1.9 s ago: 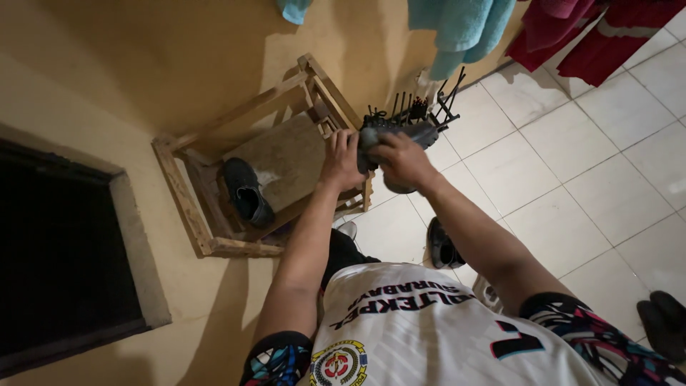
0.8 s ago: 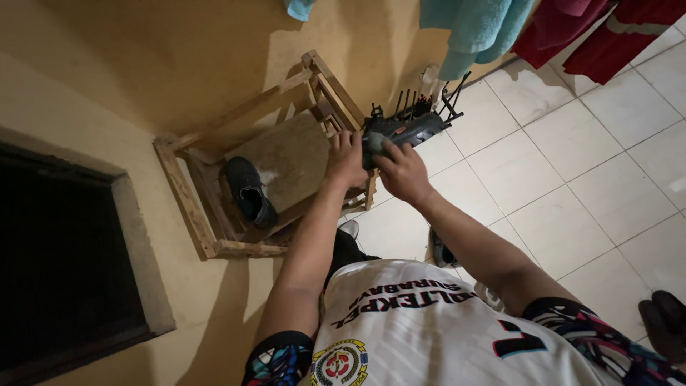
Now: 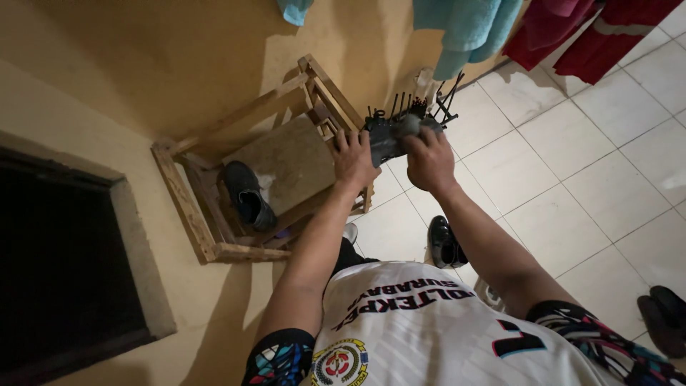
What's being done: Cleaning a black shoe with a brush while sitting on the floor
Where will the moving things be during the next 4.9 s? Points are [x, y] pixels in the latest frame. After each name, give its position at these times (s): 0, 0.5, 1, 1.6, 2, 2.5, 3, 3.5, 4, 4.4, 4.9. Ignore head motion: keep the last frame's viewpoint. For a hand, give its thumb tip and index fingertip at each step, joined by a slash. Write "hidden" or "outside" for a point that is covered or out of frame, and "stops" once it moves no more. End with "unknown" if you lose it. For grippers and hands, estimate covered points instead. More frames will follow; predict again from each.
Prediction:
gray cleaning cloth: [412, 131] [407, 137] [419, 130] [416, 131] [429, 130] [429, 136] [399, 149] [381, 147] [376, 137] [396, 136] [406, 133]
right hand: [411, 151]/[404, 139] [414, 159]/[404, 147] [419, 147]/[412, 134] [415, 144]/[410, 132] [421, 150]/[414, 136] [417, 159]/[418, 140] [394, 162]/[397, 134] [383, 166]/[378, 142] [378, 150]/[372, 131] [393, 146]/[389, 126] [407, 152]/[405, 131]

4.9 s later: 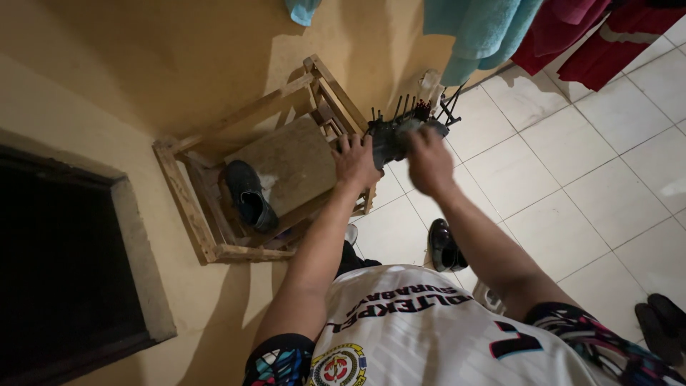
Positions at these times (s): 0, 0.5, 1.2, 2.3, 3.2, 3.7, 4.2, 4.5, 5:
gray cleaning cloth: [409, 133] [403, 141] [407, 150] [420, 162] [397, 166] [410, 161] stops
right hand: [411, 152]/[409, 131] [406, 161]/[402, 141] [404, 160]/[402, 140] [415, 146]/[414, 131] [386, 157]/[388, 146] [400, 143]/[401, 136] [412, 142]/[410, 132] [416, 140]/[409, 131] [406, 143]/[405, 134]

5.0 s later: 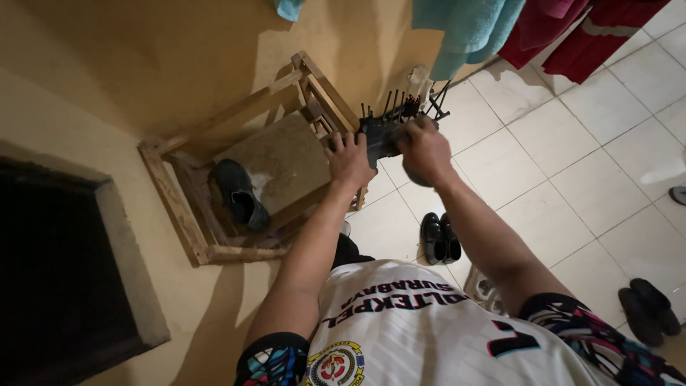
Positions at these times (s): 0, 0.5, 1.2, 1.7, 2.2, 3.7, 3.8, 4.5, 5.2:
gray cleaning cloth: [409, 157] [386, 165] [400, 150] [392, 139] [388, 131] [388, 126] [383, 129] [410, 144] [413, 147]
left hand: [373, 173]/[361, 134] [377, 157]/[363, 131] [373, 159]/[366, 127] [372, 160]/[368, 127] [369, 155]/[369, 123] [373, 161]/[365, 128] [371, 155]/[363, 128] [372, 163]/[362, 126] [370, 162]/[361, 123]
right hand: [400, 139]/[399, 130] [378, 152]/[381, 138] [399, 133]/[400, 123] [390, 127]/[391, 119] [389, 124]/[392, 118] [384, 123]/[387, 122] [381, 128]/[382, 124] [406, 130]/[406, 122] [415, 130]/[419, 117]

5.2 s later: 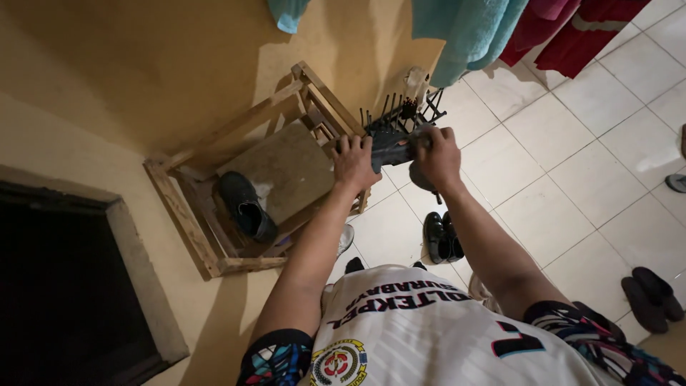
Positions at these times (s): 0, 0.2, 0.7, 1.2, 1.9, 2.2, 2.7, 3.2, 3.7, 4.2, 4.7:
black shoe with orange sole mark: [393, 148] [393, 147] [401, 145] [392, 137] [386, 138] [361, 127] [361, 125] [361, 128] [362, 123] [365, 123] [371, 121]
gray cleaning cloth: [420, 159] [410, 161] [387, 170] [392, 165] [397, 163] [395, 170] [393, 168] [409, 173] [400, 149] [418, 159] [421, 162]
left hand: [378, 175]/[368, 138] [379, 176]/[366, 137] [378, 179]/[369, 137] [379, 173]/[374, 164] [383, 157]/[389, 156] [373, 144]/[377, 148] [383, 155]/[384, 150] [386, 148]/[386, 146] [390, 146]/[394, 143] [396, 142]/[399, 140] [399, 132]/[403, 139]
right hand: [421, 143]/[425, 130] [408, 146]/[410, 135] [383, 163]/[384, 152] [387, 162]/[390, 150] [390, 162]/[390, 146] [388, 172]/[390, 155] [381, 143]/[381, 128] [405, 169]/[413, 154] [396, 145]/[399, 131] [416, 155]/[424, 139] [415, 165]/[421, 152]

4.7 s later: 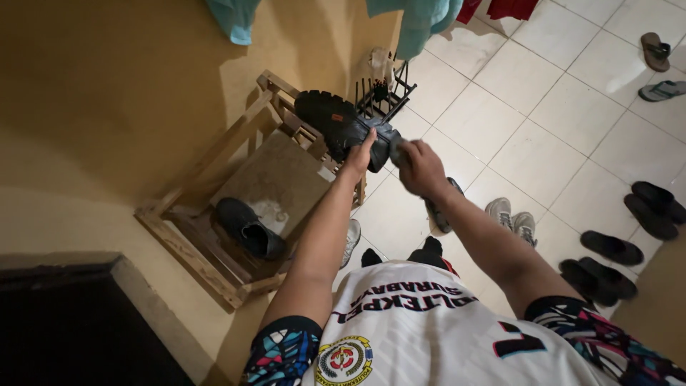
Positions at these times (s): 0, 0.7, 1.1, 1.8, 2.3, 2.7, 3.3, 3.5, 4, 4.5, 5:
black shoe with orange sole mark: [342, 125] [343, 125] [345, 124] [342, 126] [343, 127] [341, 127] [335, 128] [335, 129] [328, 124] stops
gray cleaning cloth: [400, 157] [395, 152] [385, 166] [388, 162] [401, 151] [392, 149] [386, 141] [382, 142] [382, 158] [384, 167] [370, 170]
left hand: [372, 130]/[378, 135] [371, 126]/[380, 134] [369, 123]/[380, 130] [365, 124]/[372, 130] [388, 149]/[389, 149] [387, 151]/[386, 151] [380, 149]/[379, 144] [367, 138]/[372, 140] [352, 124]/[351, 132] [351, 122]/[350, 123] [351, 124]/[346, 128]
right hand: [396, 161]/[398, 147] [389, 156]/[389, 143] [380, 167]/[378, 151] [384, 161]/[385, 140] [394, 131]/[392, 118] [382, 129]/[378, 121] [376, 131]/[372, 119] [375, 141]/[370, 127] [377, 158]/[373, 145] [381, 160]/[379, 146] [369, 174]/[366, 164]

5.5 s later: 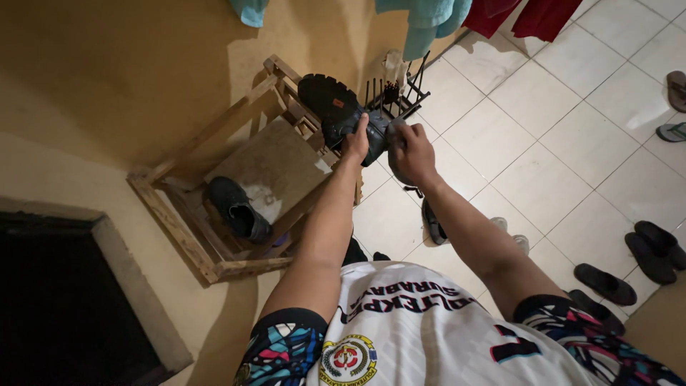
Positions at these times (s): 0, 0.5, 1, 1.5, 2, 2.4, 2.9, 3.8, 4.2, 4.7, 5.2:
gray cleaning cloth: [397, 148] [374, 169] [391, 149] [396, 161] [395, 163] [384, 147] [387, 140] [392, 145] [384, 136] [384, 140] [378, 134]
right hand: [397, 138]/[398, 127] [374, 176]/[366, 169] [390, 147]/[391, 133] [396, 142]/[400, 133] [394, 152]/[400, 139] [382, 140]/[383, 123] [387, 137]/[384, 124] [387, 134]/[384, 123] [371, 121]/[371, 111] [380, 129]/[376, 115] [368, 123]/[367, 113]

